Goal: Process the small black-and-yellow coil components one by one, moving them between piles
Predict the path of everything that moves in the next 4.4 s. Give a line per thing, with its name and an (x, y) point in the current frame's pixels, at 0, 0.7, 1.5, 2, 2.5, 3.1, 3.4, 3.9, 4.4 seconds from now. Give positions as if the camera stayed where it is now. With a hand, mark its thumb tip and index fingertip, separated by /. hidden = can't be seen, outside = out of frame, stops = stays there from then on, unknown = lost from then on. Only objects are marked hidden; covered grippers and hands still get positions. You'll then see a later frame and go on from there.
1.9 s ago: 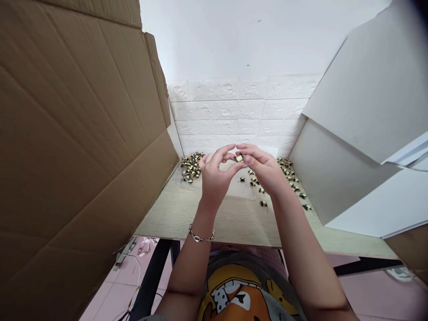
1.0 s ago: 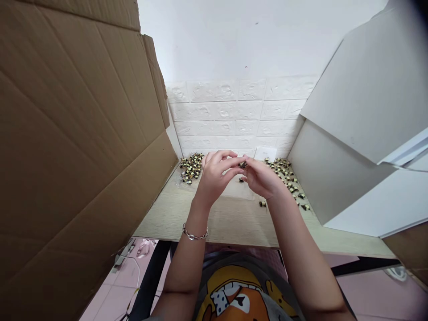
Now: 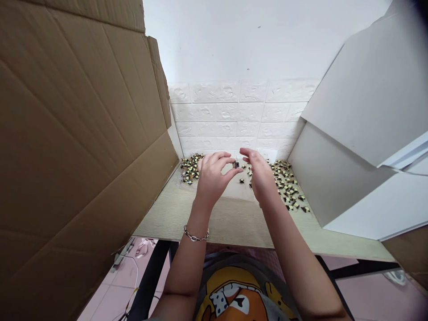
small black-and-yellow coil: (236, 164) (232, 161) (232, 156) (229, 156) stops
left hand: (242, 169)/(236, 163) (237, 165)/(230, 160) (239, 159)/(236, 150) (235, 160)/(232, 150) (237, 161)/(234, 151) (237, 161)/(234, 152) (237, 160)/(234, 152) (237, 162)/(235, 154) (235, 162)/(232, 153)
right hand: (252, 152)/(241, 150) (238, 155)/(236, 157) (241, 147)/(237, 148) (244, 151)/(241, 150) (240, 155)/(238, 156) (241, 154)/(238, 156) (241, 153)/(237, 155) (243, 156)/(240, 157) (241, 160)/(237, 162)

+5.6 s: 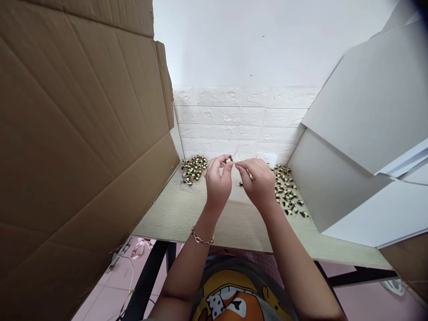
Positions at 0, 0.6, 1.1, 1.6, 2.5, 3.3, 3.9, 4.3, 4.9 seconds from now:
small black-and-yellow coil: (229, 160) (235, 164) (237, 167) (235, 169) (233, 163) (234, 168) (233, 169) (233, 164) (248, 143)
left hand: (231, 161)/(230, 157) (237, 166)/(237, 162) (238, 168)/(241, 165) (233, 170)/(236, 172) (234, 164)/(236, 162) (236, 170)/(237, 166) (231, 167)/(233, 171) (231, 163)/(233, 168) (246, 141)/(251, 145)
right hand: (239, 168)/(234, 167) (243, 165)/(239, 167) (243, 163)/(241, 165) (241, 167)/(238, 167) (240, 167)/(239, 169) (241, 165)/(237, 167) (239, 168)/(237, 169) (240, 165)/(237, 166) (254, 145)/(250, 147)

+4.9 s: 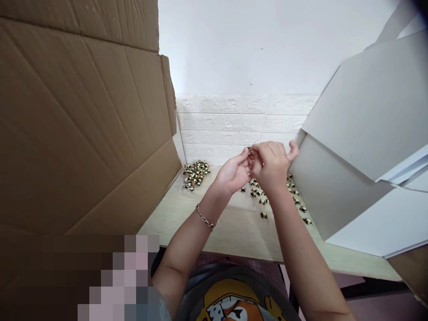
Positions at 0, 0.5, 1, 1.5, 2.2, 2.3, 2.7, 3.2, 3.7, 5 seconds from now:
small black-and-yellow coil: (249, 150) (255, 151) (256, 156) (254, 160) (255, 158) (252, 160) (256, 163) (256, 168) (254, 169) (237, 161)
left hand: (247, 148)/(252, 151) (250, 149)/(259, 150) (254, 154)/(258, 159) (252, 157)/(257, 166) (254, 159)/(258, 153) (259, 164)/(258, 153) (265, 170)/(266, 156) (263, 173)/(267, 163) (258, 173)/(258, 164) (241, 164)/(237, 159)
right hand: (255, 152)/(251, 153) (261, 153)/(258, 152) (266, 157)/(255, 157) (263, 160)/(251, 161) (262, 159)/(256, 159) (261, 162)/(257, 162) (262, 165)/(261, 165) (262, 168)/(261, 171) (259, 170)/(260, 174) unknown

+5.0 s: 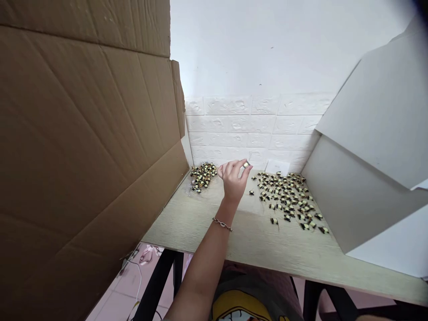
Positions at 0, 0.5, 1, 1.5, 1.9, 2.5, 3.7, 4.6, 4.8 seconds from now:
small black-and-yellow coil: (246, 164) (243, 164) (243, 165) (248, 165) (250, 165) (251, 166) (252, 170) stops
left hand: (251, 167)/(247, 162) (248, 166)/(244, 161) (249, 167)/(244, 161) (253, 168)/(252, 162) (253, 168)/(253, 163) (254, 168)/(253, 164) (257, 172)/(255, 166) (258, 173)/(257, 167) (259, 174)/(258, 168)

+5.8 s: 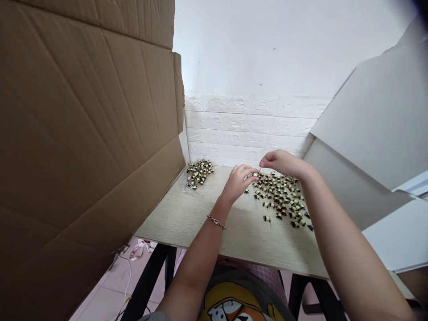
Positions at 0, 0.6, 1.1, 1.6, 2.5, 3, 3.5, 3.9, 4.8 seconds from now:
small black-and-yellow coil: (255, 174) (254, 169) (255, 161) (251, 164) (248, 166) (250, 167) stops
left hand: (259, 178)/(262, 173) (258, 172)/(258, 166) (262, 168)/(261, 157) (257, 169)/(256, 158) (252, 168)/(251, 161) (253, 170)/(251, 163) (252, 174)/(250, 163) (251, 174)/(251, 165) (252, 170)/(251, 164)

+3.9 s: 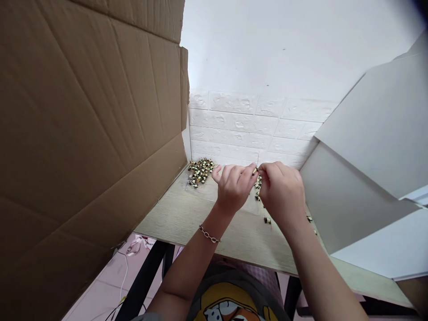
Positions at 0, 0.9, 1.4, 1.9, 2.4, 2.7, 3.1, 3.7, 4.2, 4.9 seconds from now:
small black-and-yellow coil: (255, 170) (256, 169) (255, 171) (256, 174) (256, 176) (256, 176) (254, 171) (257, 178) stops
left hand: (256, 175)/(256, 166) (257, 172)/(256, 165) (260, 175)/(257, 170) (261, 177)/(259, 171) (262, 181)/(260, 173) (262, 180)/(260, 174) (257, 174)/(255, 168) (262, 181)/(259, 176) (262, 184)/(260, 176) (250, 176)/(255, 178)

